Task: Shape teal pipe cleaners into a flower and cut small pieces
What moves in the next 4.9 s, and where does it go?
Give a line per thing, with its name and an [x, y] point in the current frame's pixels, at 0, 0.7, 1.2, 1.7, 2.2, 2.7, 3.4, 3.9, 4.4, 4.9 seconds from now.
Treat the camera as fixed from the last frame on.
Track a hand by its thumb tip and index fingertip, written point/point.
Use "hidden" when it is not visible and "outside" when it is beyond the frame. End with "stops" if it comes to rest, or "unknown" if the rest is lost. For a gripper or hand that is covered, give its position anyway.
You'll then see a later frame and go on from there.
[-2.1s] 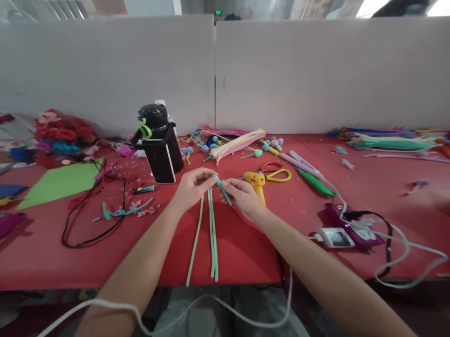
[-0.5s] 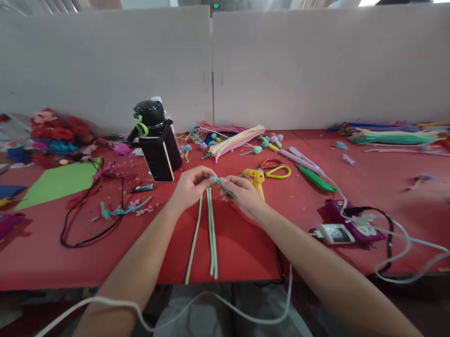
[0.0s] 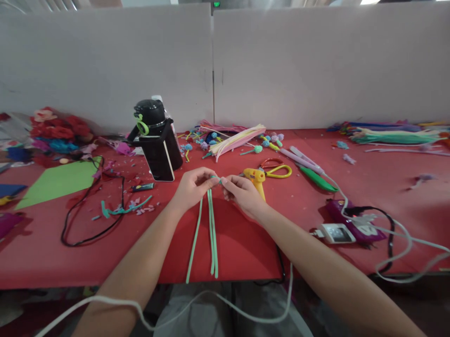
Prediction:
short teal pipe cleaner: [221, 182] [218, 181] [219, 180] [220, 179] [220, 181] [213, 178] [173, 215] stops
left hand: [221, 180]/[217, 180] [219, 179]/[215, 179] [220, 181]/[218, 182] [218, 178]/[215, 177] [219, 178]/[216, 178] [206, 171]/[203, 172] [199, 188]/[199, 188] [218, 192]/[214, 191] [223, 182]/[219, 185] [218, 181]/[216, 181]
right hand: [221, 178]/[226, 190] [221, 180]/[223, 189] [220, 180]/[225, 190] [223, 180]/[222, 186] [222, 181]/[223, 186] [220, 184]/[219, 188] [214, 188]/[220, 193] [215, 188]/[219, 190] [221, 180]/[224, 186] [219, 177]/[221, 184]

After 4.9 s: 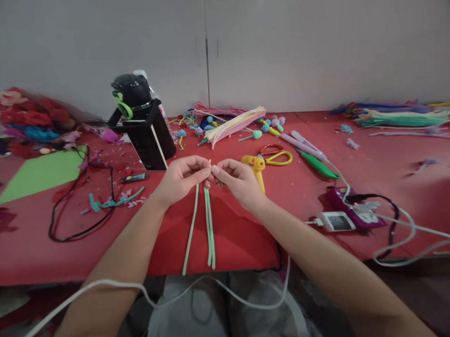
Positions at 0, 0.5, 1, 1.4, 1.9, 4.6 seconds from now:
bunch of long mint-green pipe cleaners: [205, 216] [205, 216] [205, 216] [205, 216] [205, 216] [179, 200]
scissors with yellow and red handles: [270, 156] [270, 156] [270, 156] [270, 156] [270, 156] [229, 170]
left hand: [212, 172]/[210, 171] [211, 171]/[209, 172] [211, 172]/[212, 172] [211, 172]/[210, 172] [215, 179]/[206, 173] [188, 172]/[190, 165]
right hand: [213, 167]/[216, 174] [210, 167]/[215, 174] [213, 170]/[215, 175] [213, 169]/[216, 174] [210, 174]/[217, 181] [211, 174]/[233, 179]

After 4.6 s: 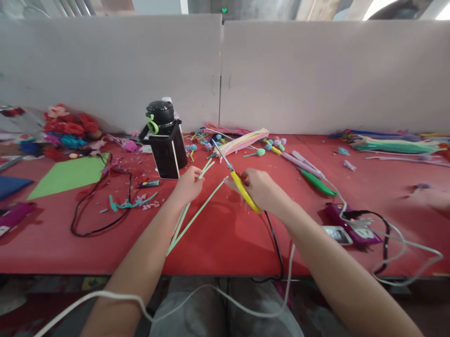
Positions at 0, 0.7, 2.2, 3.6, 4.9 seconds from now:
bunch of long mint-green pipe cleaners: [191, 204] [190, 207] [200, 206] [214, 212] [209, 234]
scissors with yellow and red handles: [237, 180] [233, 198] [238, 206] stops
yellow hot glue gun: [260, 180] [260, 180] [290, 171] stops
left hand: [200, 180]/[201, 175] [202, 184]/[201, 180] [215, 185]/[210, 180] [229, 192]/[222, 189] [229, 182]/[227, 185]
right hand: [222, 182]/[240, 189] [230, 197]/[240, 197] [275, 183]/[289, 189] [228, 173]/[228, 184] [220, 189]/[225, 201]

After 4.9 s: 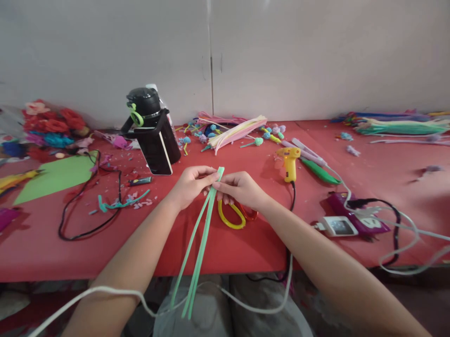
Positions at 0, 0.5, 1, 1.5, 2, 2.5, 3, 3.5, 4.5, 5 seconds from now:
bunch of long mint-green pipe cleaners: [202, 234] [201, 234] [201, 235] [200, 236] [199, 243] [198, 246] [197, 247] [196, 249] [189, 210] [216, 181]
left hand: [222, 176]/[221, 180] [222, 174]/[221, 178] [224, 175]/[221, 179] [225, 179]/[220, 182] [227, 186]/[220, 188] [227, 186]/[222, 189] [227, 187]/[224, 189] [231, 191]/[224, 193] [218, 196]/[217, 201] [223, 182]/[210, 194]
right hand: [212, 184]/[219, 196] [211, 186]/[219, 197] [211, 186]/[219, 198] [210, 190]/[216, 198] [221, 174]/[221, 180] [241, 157]/[242, 164] [219, 176]/[226, 186] [220, 179]/[232, 190] [233, 160]/[244, 177] [220, 173]/[229, 187]

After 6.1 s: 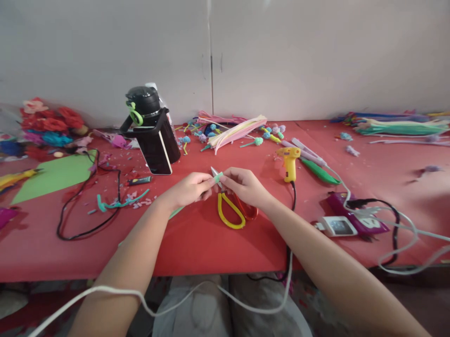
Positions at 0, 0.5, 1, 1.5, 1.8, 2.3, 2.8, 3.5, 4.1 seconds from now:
bunch of long mint-green pipe cleaners: [217, 178] [217, 178] [217, 181] [217, 176] [218, 177] [128, 233] [133, 228] [130, 229] [128, 230]
scissors with yellow and red handles: [231, 201] [231, 201] [231, 201] [231, 201] [231, 201] [231, 201] [231, 201] [228, 196] [238, 173]
left hand: [222, 180]/[212, 192] [221, 179]/[211, 193] [221, 182]/[208, 195] [219, 178]/[211, 192] [220, 181]/[214, 194] [221, 186]/[213, 197] [221, 181]/[212, 191] [196, 165]/[197, 173] [191, 157]/[191, 168]
right hand: [219, 177]/[223, 186] [220, 178]/[223, 188] [218, 177]/[224, 186] [217, 180]/[224, 187] [218, 180]/[223, 185] [217, 180]/[224, 192] [219, 175]/[225, 187] [241, 212]/[240, 206] [235, 184]/[249, 181]

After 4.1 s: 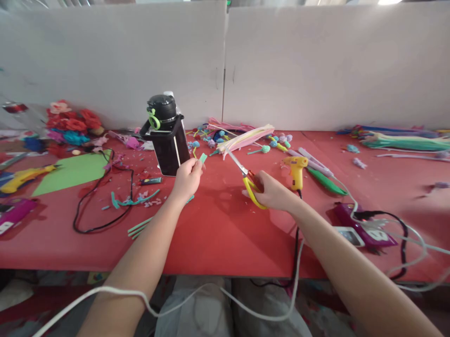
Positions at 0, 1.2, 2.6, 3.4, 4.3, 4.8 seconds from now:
bunch of long mint-green pipe cleaners: [141, 226] [147, 223] [224, 176] stops
scissors with yellow and red handles: [247, 178] [242, 192] [251, 198] stops
left hand: [203, 160]/[202, 170] [211, 164]/[207, 176] [222, 179]/[219, 185] stops
right hand: [243, 188]/[258, 186] [233, 197]/[256, 201] [237, 203]/[264, 214] stops

